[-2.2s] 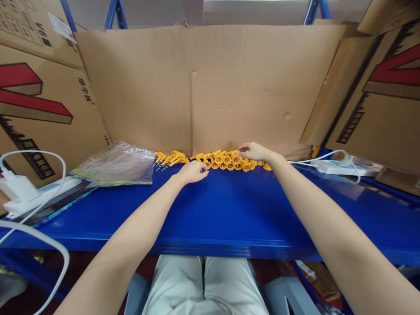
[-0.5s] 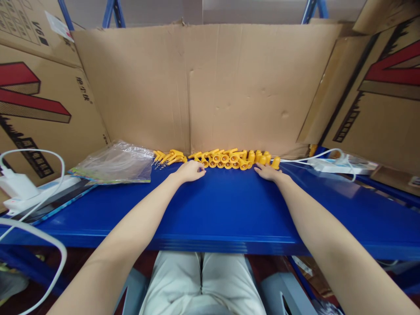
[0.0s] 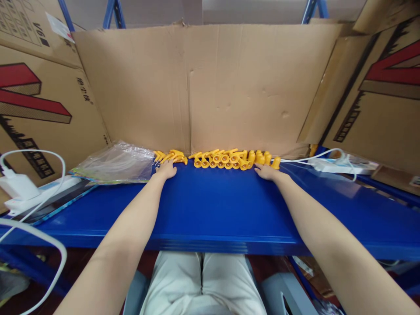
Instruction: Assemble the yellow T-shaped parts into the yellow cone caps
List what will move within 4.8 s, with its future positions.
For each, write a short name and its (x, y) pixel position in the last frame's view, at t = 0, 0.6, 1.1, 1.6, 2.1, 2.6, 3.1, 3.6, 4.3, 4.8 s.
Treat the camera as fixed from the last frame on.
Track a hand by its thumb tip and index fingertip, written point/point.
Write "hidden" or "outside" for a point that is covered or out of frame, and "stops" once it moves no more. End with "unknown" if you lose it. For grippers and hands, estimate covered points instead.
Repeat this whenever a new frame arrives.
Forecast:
yellow T-shaped corkscrew part: hidden (173, 156) (177, 156) (187, 165) (189, 164) (202, 171) (206, 174) (200, 167) stops
yellow cone cap: hidden hidden hidden hidden hidden (230, 162) (230, 168) (222, 166) stops
left hand: (175, 168)/(174, 160) (178, 162)/(175, 161) (181, 154)/(179, 154) (190, 167)/(186, 170) (192, 170)/(187, 170) (203, 175)/(201, 175) (203, 176)/(201, 177) (202, 171)/(203, 164) stops
right hand: (251, 168)/(252, 161) (250, 168)/(252, 160) (250, 168)/(251, 158) (251, 168)/(252, 159) (262, 159)/(262, 156) (235, 166)/(228, 160) (236, 170)/(228, 167) (224, 171)/(220, 165) (220, 166)/(221, 163) (222, 160)/(224, 168)

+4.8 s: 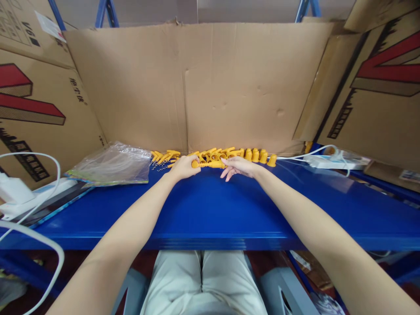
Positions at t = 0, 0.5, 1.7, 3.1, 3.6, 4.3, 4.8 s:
yellow T-shaped corkscrew part: (198, 164) (198, 165) (198, 163) (198, 162) (205, 140) (203, 152) (202, 152)
yellow cone cap: (217, 164) (216, 164) (215, 163) (216, 161) (218, 139) (205, 157) (206, 158)
left hand: (199, 168)/(199, 164) (198, 169)/(198, 166) (202, 167)/(198, 162) (202, 167)/(198, 162) (194, 166)/(193, 166) (194, 169)/(193, 172) (195, 169)/(193, 173)
right hand: (219, 159)/(221, 167) (218, 168)/(219, 161) (219, 162)/(218, 163) (219, 159)/(218, 161) (213, 143)/(215, 136) (205, 166)/(197, 157) (248, 148)/(247, 138)

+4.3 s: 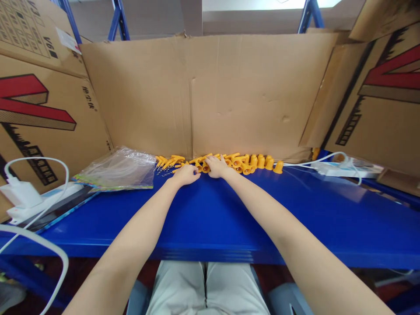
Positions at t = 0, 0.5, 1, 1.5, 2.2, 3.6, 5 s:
yellow T-shaped corkscrew part: hidden hidden hidden (175, 167) (183, 172) (199, 176) (201, 172)
yellow cone cap: (279, 167) (279, 167) (278, 164) (282, 159) (245, 147) (228, 171) (221, 169)
left hand: (199, 174)/(197, 178) (200, 175)/(198, 178) (200, 176)/(199, 179) (175, 174)/(177, 168) (181, 175)/(184, 172) (197, 179)/(197, 177) (202, 176)/(201, 175)
right hand: (210, 172)/(202, 162) (254, 155)/(253, 144) (266, 170)/(270, 167) (274, 163)/(276, 161) (244, 154)/(242, 153) (231, 174)/(226, 171) (223, 173)/(223, 165)

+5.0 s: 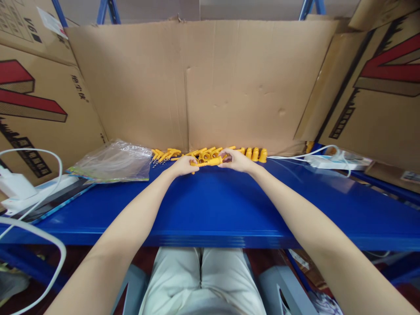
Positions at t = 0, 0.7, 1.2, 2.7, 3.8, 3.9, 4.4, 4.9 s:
right hand: (218, 166)/(218, 157) (217, 160)/(218, 162) (221, 149)/(221, 169) (219, 163)/(220, 163) (219, 152)/(220, 168) (219, 152)/(218, 169) (216, 159)/(217, 165) (216, 158)/(217, 167)

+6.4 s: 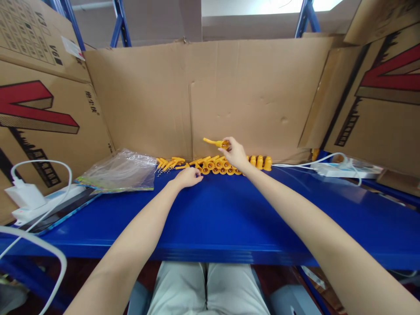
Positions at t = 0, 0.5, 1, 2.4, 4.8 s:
yellow T-shaped corkscrew part: (211, 142) (200, 157) (198, 160) stops
yellow cone cap: (224, 144) (203, 162) (201, 165) stops
yellow cone cap: hidden hidden hidden (257, 147) (225, 179)
left hand: (202, 177)/(199, 181) (202, 180)/(201, 182) (202, 180)/(201, 183) (202, 181)/(200, 182) (182, 161)/(183, 159)
right hand: (219, 148)/(221, 140) (202, 162)/(198, 160) (202, 159)/(203, 152) (251, 149)/(249, 147) (223, 185)/(225, 181)

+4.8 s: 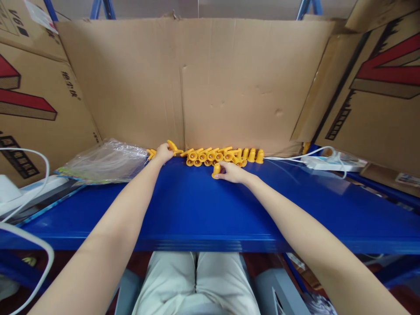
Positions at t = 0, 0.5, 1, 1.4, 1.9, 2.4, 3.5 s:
yellow T-shaped corkscrew part: (172, 146) (176, 157) (185, 156) (188, 153) (196, 163) stops
yellow cone cap: (217, 171) (216, 171) (209, 167) (209, 166) (214, 164) stops
left hand: (174, 153)/(175, 151) (175, 149)/(176, 150) (181, 148)/(184, 148) (189, 148)/(194, 148) (194, 156)/(195, 157) (194, 168)/(198, 160) (194, 170)/(195, 165)
right hand: (215, 176)/(217, 172) (214, 175)/(217, 172) (211, 171)/(209, 166) (211, 171)/(208, 166) (214, 168)/(211, 162) (214, 169)/(216, 160) (215, 161)/(219, 165)

